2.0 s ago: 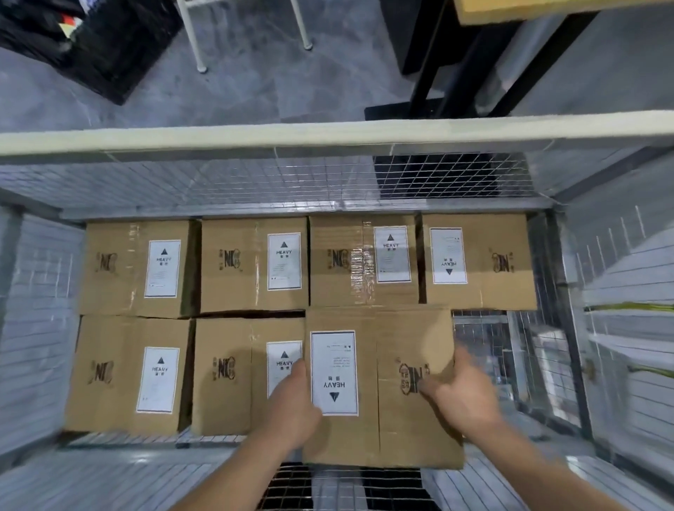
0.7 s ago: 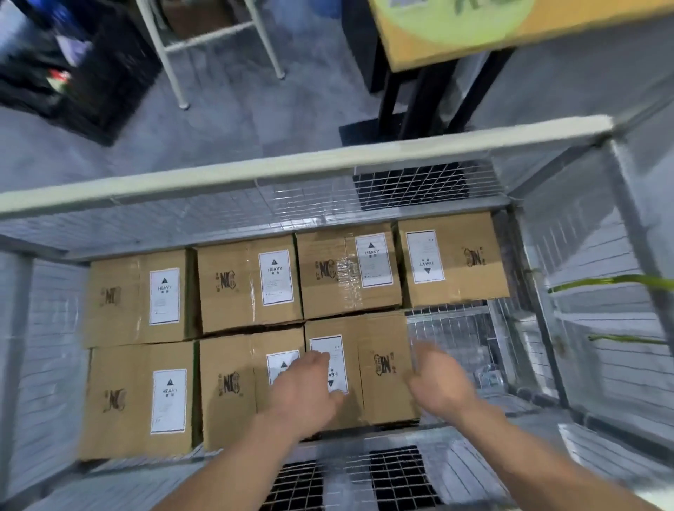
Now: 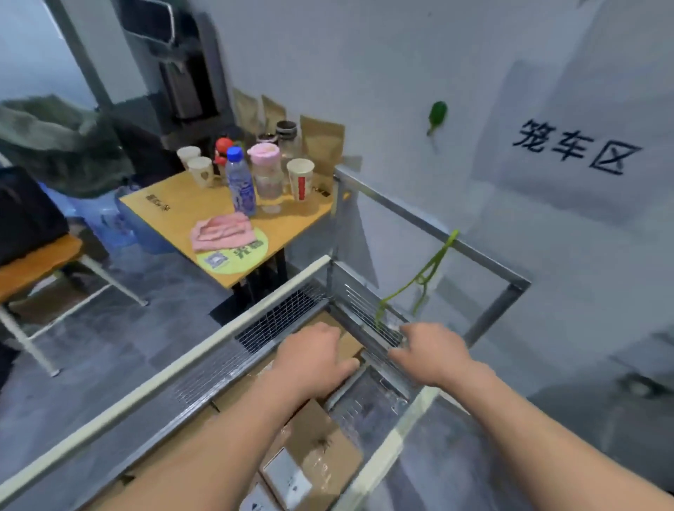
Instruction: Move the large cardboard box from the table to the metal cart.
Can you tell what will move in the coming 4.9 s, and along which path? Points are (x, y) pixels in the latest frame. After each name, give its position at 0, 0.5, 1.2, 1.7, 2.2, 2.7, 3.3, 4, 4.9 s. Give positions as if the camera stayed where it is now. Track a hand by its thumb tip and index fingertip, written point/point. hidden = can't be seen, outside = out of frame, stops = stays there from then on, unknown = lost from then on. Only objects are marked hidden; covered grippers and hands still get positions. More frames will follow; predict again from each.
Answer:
left hand: (357, 357)/(339, 340) (586, 437)/(534, 385) outside unknown
right hand: (389, 344)/(402, 338) (616, 431)/(634, 435) outside unknown

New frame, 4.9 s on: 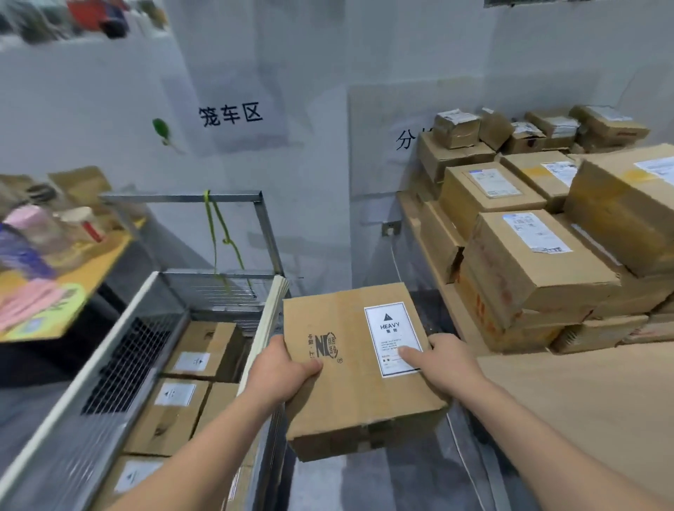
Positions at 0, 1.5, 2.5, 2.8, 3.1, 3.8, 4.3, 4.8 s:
large cardboard box with HEAVY label: (358, 363) (184, 307) (244, 330) (241, 334) (239, 337) (255, 353) stops
left hand: (319, 362)/(295, 346) (163, 330)/(137, 329) (234, 348)/(223, 350) (234, 350)/(223, 354) (230, 352)/(217, 358) (248, 369)/(240, 375) (234, 359)/(224, 369) (186, 313)/(176, 320)
right hand: (398, 346)/(414, 354) (204, 282)/(211, 275) (249, 309)/(248, 301) (245, 312)/(245, 306) (240, 316)/(240, 310) (260, 334)/(258, 328) (246, 334)/(244, 327) (204, 292)/(208, 288)

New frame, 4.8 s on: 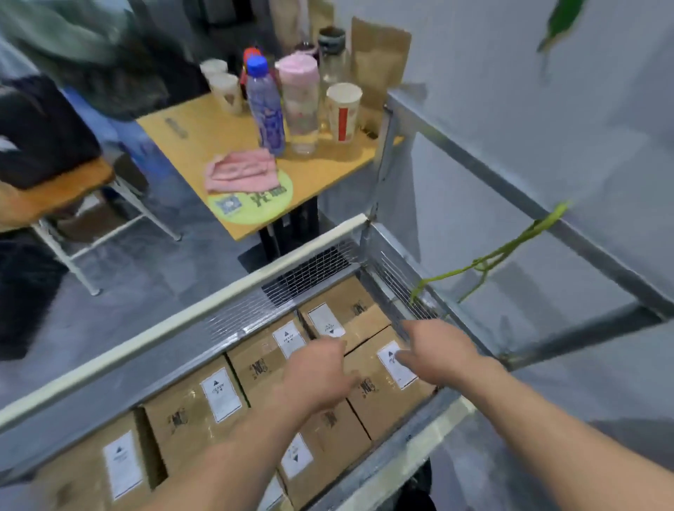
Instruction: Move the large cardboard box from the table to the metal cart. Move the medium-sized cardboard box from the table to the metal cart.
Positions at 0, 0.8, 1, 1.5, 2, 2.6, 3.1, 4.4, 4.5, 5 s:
left hand: (359, 368)/(342, 357) outside outside unknown
right hand: (401, 348)/(408, 338) outside outside unknown

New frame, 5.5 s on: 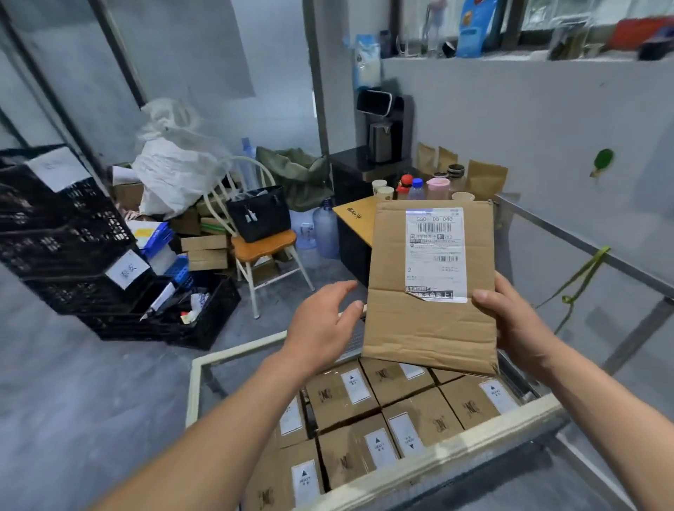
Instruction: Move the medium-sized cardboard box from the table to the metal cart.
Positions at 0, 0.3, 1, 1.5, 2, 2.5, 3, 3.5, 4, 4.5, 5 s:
medium cardboard box with white and blue shipping label: (433, 284) (319, 289) (201, 328) (240, 377) (243, 403) (245, 411) (243, 419) (243, 419) hidden hidden hidden
left hand: (358, 298)/(353, 276) (273, 305)/(270, 288) (167, 346)/(173, 347) (205, 387)/(196, 371) (217, 402)/(204, 386) (215, 404)/(204, 391) (215, 410)/(205, 392) (252, 371)/(250, 366) (393, 323)/(385, 315) outside outside
right hand: (471, 294)/(462, 266) (363, 296)/(365, 273) (237, 329)/(248, 318) (264, 377)/(276, 368) (257, 400)/(269, 392) (262, 404)/(262, 396) (259, 391)/(267, 380) (311, 357)/(321, 340) (426, 330)/(444, 319) outside outside

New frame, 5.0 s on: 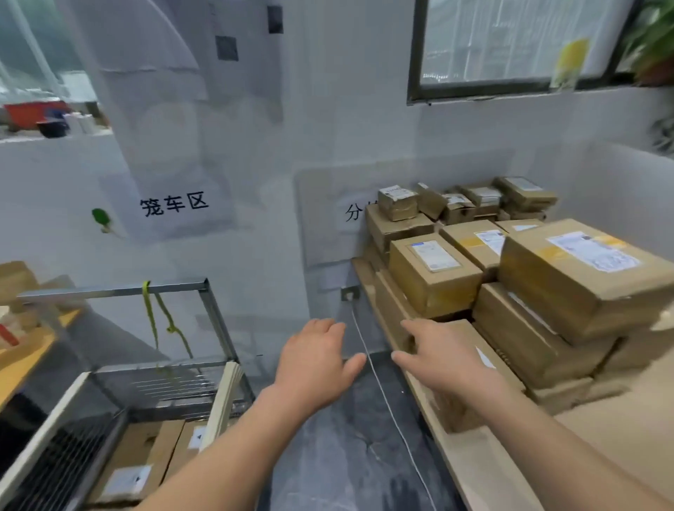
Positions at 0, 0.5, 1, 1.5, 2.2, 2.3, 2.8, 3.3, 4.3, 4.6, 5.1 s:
medium cardboard box with yellow tape and handwritten label: (588, 272) (588, 272) (588, 272) (589, 268) (626, 326) (631, 350) (581, 490) outside outside outside outside
left hand: (363, 349)/(342, 326) (495, 321)/(476, 306) (574, 272)/(540, 257) (571, 269)/(547, 268) (586, 341)/(576, 313) (586, 371)/(571, 334) outside/(533, 462) outside/(499, 492) outside outside/(224, 503) outside
right hand: (391, 350)/(405, 333) (555, 328)/(570, 318) (637, 271)/(670, 258) (649, 267)/(644, 289) outside outside outside outside outside outside/(340, 455) outside/(76, 434)

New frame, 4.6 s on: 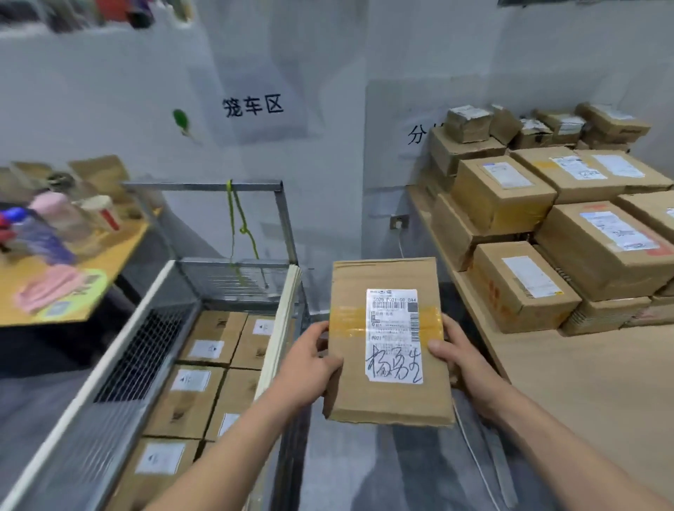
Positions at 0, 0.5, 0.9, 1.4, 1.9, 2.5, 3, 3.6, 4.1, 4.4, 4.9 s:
medium cardboard box with yellow tape and handwritten label: (390, 340) (190, 297) (124, 266) (58, 316) outside (59, 479) outside outside outside outside hidden
left hand: (337, 357)/(340, 323) (141, 335)/(138, 299) (54, 313)/(49, 289) outside outside outside outside outside outside (3, 496)/outside (45, 337)/(23, 333)
right hand: (427, 347)/(426, 312) (238, 288)/(242, 252) (164, 252)/(163, 232) (96, 287)/(79, 285) (39, 372)/(34, 366) (82, 443)/(91, 439) (112, 492)/(115, 491) outside outside (34, 466)/(43, 449) (69, 320)/(83, 289)

